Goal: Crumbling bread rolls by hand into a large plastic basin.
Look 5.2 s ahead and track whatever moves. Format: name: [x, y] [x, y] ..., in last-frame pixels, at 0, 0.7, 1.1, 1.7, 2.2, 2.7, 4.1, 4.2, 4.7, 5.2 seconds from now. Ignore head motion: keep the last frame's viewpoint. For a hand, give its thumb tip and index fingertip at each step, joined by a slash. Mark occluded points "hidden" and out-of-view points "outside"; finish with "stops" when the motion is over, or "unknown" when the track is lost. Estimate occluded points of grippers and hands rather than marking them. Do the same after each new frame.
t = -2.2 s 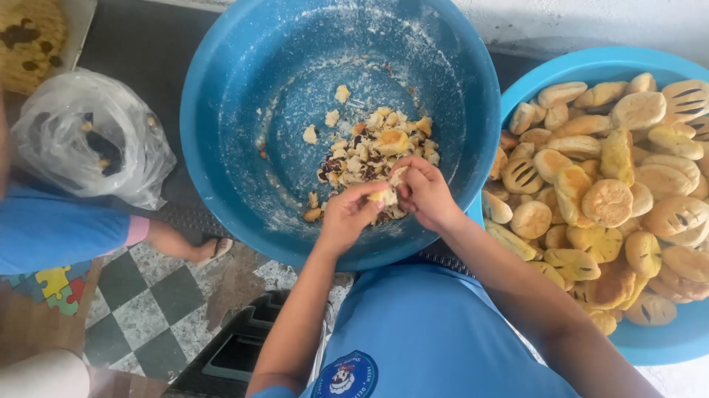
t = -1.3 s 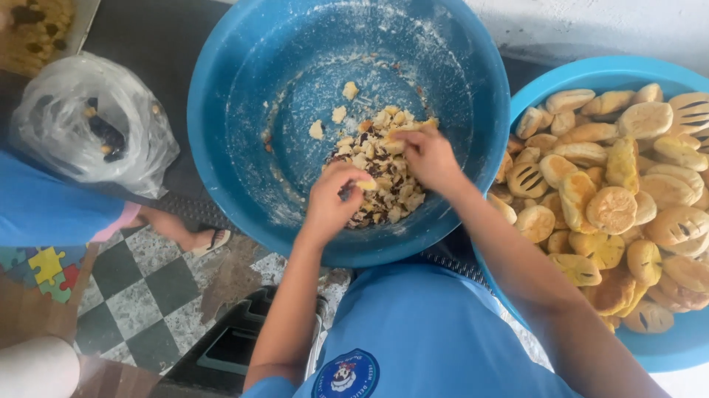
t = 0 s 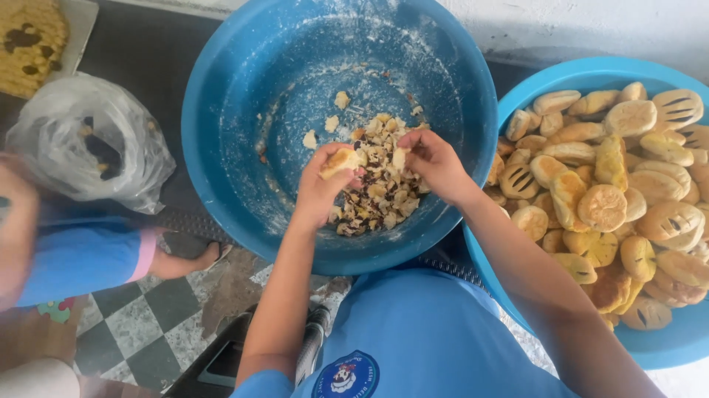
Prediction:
golden-crusted bread chunk: [340, 163] [385, 185] [375, 177] [368, 188] [359, 179] [382, 185] [367, 164] [368, 166] [376, 170] [366, 164]
left hand: [354, 171]/[347, 147] [400, 193]/[399, 175] [372, 157]/[373, 171] [365, 158]/[368, 178] [339, 147]/[369, 170] [381, 162]/[377, 174] [375, 161]/[373, 164] [372, 163]/[368, 169] [373, 164]/[370, 161] [366, 158]/[365, 157]
right hand: [408, 159]/[399, 143] [401, 168]/[394, 166] [382, 183]/[378, 150] [382, 178]/[374, 172] [386, 179]/[373, 157] [388, 165]/[385, 163] [375, 179]/[380, 163] [382, 174]/[380, 166] [381, 181]/[374, 157] [406, 164]/[384, 143]

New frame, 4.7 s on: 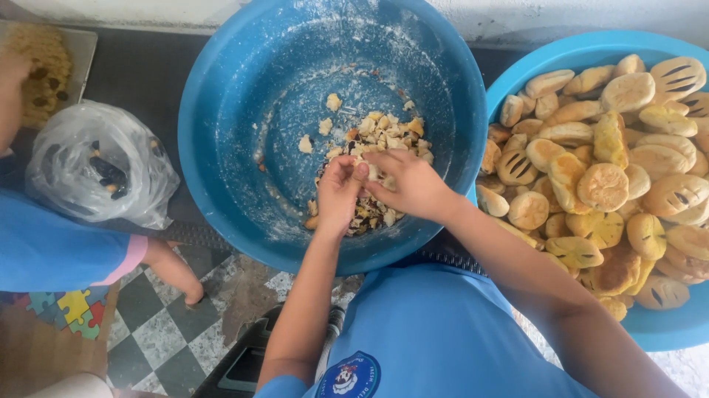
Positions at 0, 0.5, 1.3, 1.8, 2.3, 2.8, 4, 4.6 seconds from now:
long yellow-orange bread roll: [568, 182] [568, 182] [568, 182] [575, 178] [454, 162] [392, 176] [356, 164] [355, 159]
left hand: [363, 163]/[361, 161] [355, 158]/[355, 158] [329, 150]/[337, 163] [354, 190]/[343, 163] [457, 194]/[435, 119] [395, 194]/[393, 169] [379, 174]/[369, 156] [384, 170]/[369, 153]
right hand: [372, 180]/[363, 157] [396, 161]/[372, 142] [376, 177]/[370, 180] [536, 166]/[557, 146] [457, 178]/[463, 128] [390, 144]/[391, 164] [406, 161]/[388, 157] [380, 171]/[377, 157]

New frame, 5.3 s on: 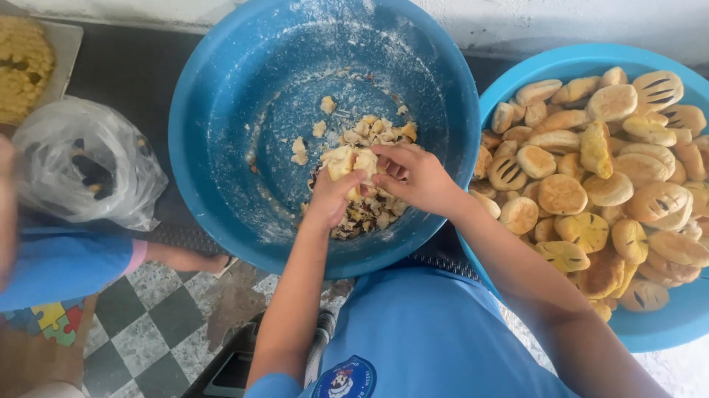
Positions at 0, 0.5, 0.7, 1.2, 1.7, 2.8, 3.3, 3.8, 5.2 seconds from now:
long yellow-orange bread roll: [348, 165] [353, 170] [353, 177] [347, 180] [348, 178] [336, 172] [365, 185] [362, 182] [362, 171]
left hand: [369, 176]/[363, 160] [377, 176]/[371, 169] [371, 177]/[369, 170] [385, 188]/[368, 157] [382, 185]/[376, 165] [374, 176]/[350, 154] [379, 197]/[374, 170] [378, 187]/[362, 167] [371, 186]/[370, 159]
right hand: [378, 177]/[373, 149] [373, 180]/[373, 164] [386, 164]/[378, 156] [376, 180]/[377, 165] [396, 177]/[385, 175] [399, 166]/[375, 146] [386, 164]/[374, 160] [375, 182]/[372, 172] [394, 152]/[385, 143]

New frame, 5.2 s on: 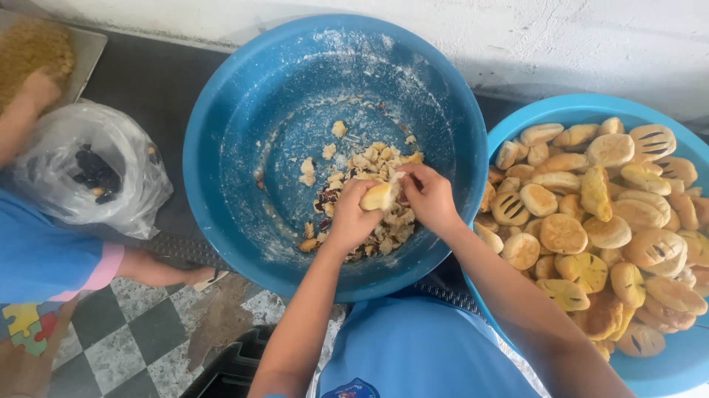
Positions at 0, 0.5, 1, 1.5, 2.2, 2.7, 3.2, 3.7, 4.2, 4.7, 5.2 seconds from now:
long yellow-orange bread roll: [378, 197] [378, 217] [376, 213] [381, 220] [367, 197] [376, 189] [374, 215] [375, 202] [374, 211] [371, 183] [381, 195]
left hand: [380, 211]/[380, 185] [384, 195]/[383, 203] [363, 183]/[373, 201] [375, 189]/[385, 205] [371, 183]/[377, 192] [379, 193]/[368, 175] [375, 193]/[387, 201] [363, 182]/[371, 191] [367, 188]/[375, 192] [366, 185]/[369, 164] [374, 192]/[382, 179]
right hand: [405, 180]/[397, 171] [390, 216]/[392, 207] [405, 206]/[382, 178] [388, 199]/[383, 197] [382, 198]/[375, 192] [382, 198]/[380, 176] [397, 212]/[383, 220] [382, 213]/[375, 189] [374, 213]/[386, 212] [400, 196]/[384, 179] [389, 195]/[381, 193]

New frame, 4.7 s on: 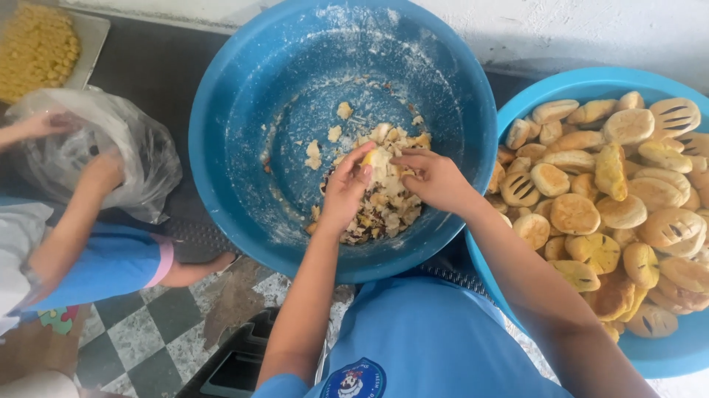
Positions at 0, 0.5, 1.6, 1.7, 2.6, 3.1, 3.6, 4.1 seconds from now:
long yellow-orange bread roll: [376, 163] [386, 175] [383, 174] [383, 172] [383, 176] [384, 173] [380, 175] hidden
left hand: [370, 165]/[373, 143] [379, 173]/[387, 160] [389, 179]/[386, 167] [385, 176]/[385, 159] [381, 177]/[381, 161] [380, 171]/[381, 159] [379, 176]/[380, 168] [369, 179]/[375, 167]
right hand: [406, 176]/[389, 159] [395, 175]/[386, 173] [402, 163]/[395, 166] [412, 153]/[400, 151] [401, 177]/[388, 156] [404, 179]/[386, 160] [417, 159]/[413, 154] [527, 181]/[551, 167]

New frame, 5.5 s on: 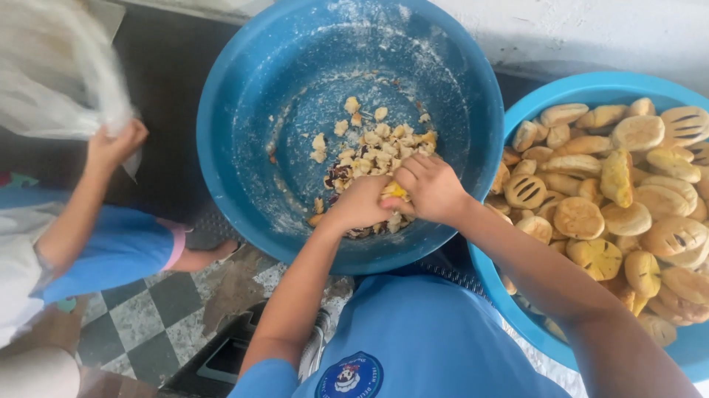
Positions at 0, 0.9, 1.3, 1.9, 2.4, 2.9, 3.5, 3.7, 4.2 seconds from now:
pale oval bun with yellow filling: [395, 192] [391, 191] [391, 178] [358, 180] [374, 180] [372, 181] [392, 193] [379, 188] [367, 183]
left hand: [393, 210]/[396, 191] [396, 211]/[391, 194] [391, 185]/[386, 174] [381, 184]/[363, 165] [382, 180]/[377, 173] [379, 184]/[375, 167] [403, 197]/[404, 171] [396, 192]/[389, 176] [386, 181]/[380, 170]
right hand: [383, 207]/[400, 180] [384, 216]/[398, 181] [396, 160]/[395, 187] [397, 179]/[396, 162] [391, 177]/[398, 174] [395, 188]/[396, 182] [412, 187]/[397, 174] [397, 184]/[388, 175] [401, 183]/[402, 175]

